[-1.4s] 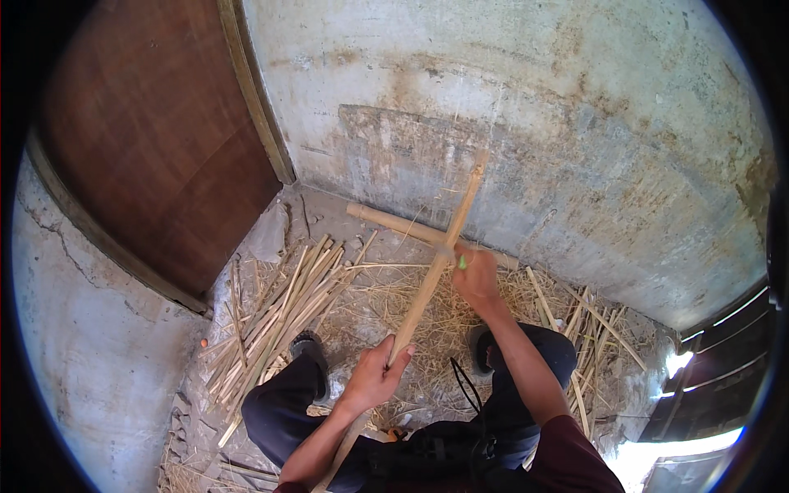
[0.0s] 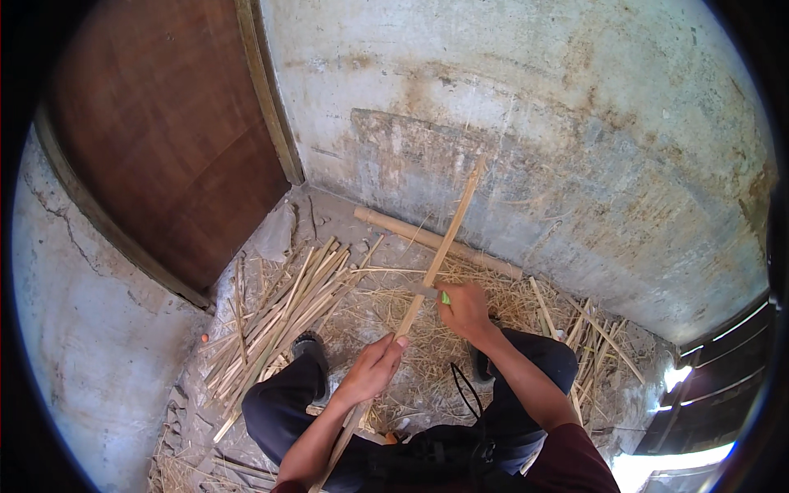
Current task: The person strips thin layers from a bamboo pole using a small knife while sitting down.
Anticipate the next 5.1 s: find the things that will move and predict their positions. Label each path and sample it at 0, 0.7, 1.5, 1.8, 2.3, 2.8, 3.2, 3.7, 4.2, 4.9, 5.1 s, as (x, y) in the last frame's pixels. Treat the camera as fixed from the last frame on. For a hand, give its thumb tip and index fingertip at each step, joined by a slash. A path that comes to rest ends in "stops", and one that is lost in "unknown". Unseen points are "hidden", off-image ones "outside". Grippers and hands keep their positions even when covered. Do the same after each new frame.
long flat bamboo strip: (404, 328) (399, 330) (423, 349) (425, 346) (408, 326) (403, 327) (408, 333) (404, 331) (400, 332) (416, 347) (417, 348)
small knife with green handle: (438, 295) (422, 307) (500, 230) (505, 232) (432, 305) (421, 305) (450, 277) (420, 312) (419, 305) (481, 237) (487, 236)
left hand: (403, 341)/(396, 362) (401, 344)/(391, 348) (422, 366)/(407, 367) (425, 358)/(414, 366) (401, 334)/(404, 362) (399, 337)/(397, 360) (406, 345)/(401, 353) (404, 341)/(398, 349) (402, 342)/(392, 350) (417, 362)/(402, 367) (417, 364)/(403, 369)
right hand: (442, 297)/(439, 293) (432, 312)/(426, 303) (499, 235)/(499, 235) (489, 246)/(484, 255) (442, 310)/(433, 299) (434, 306)/(431, 300) (455, 286)/(451, 277) (430, 318)/(425, 310) (428, 310)/(425, 301) (485, 247)/(485, 241) (486, 242)/(487, 239)

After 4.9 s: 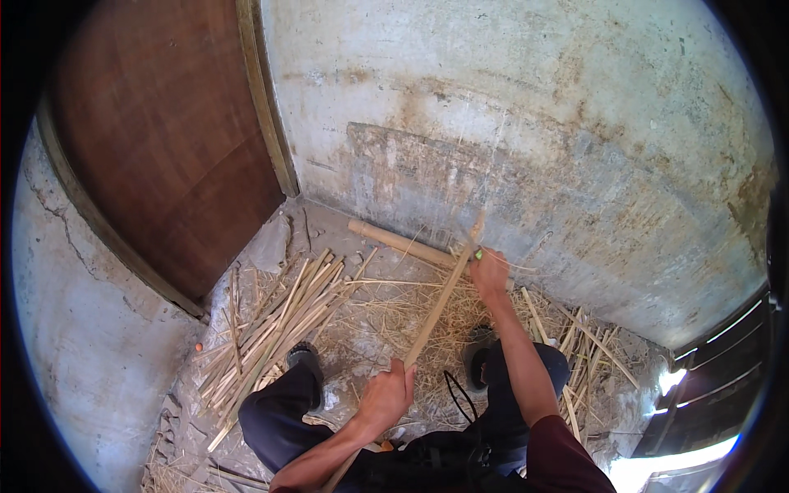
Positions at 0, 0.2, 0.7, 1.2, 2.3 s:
long flat bamboo strip: (413, 355) (414, 356) (412, 349) (402, 334) (442, 141)
small knife with green handle: (475, 249) (481, 248) (509, 236) (458, 307) (489, 240)
left hand: (415, 369)/(399, 374) (414, 371)/(400, 376) (408, 352)/(407, 377) (397, 342)/(382, 343) (448, 310)/(420, 270)
right hand: (479, 258)/(479, 253) (480, 254)/(481, 251) (501, 253)/(496, 255) (461, 310)/(454, 289) (449, 255)/(444, 249)

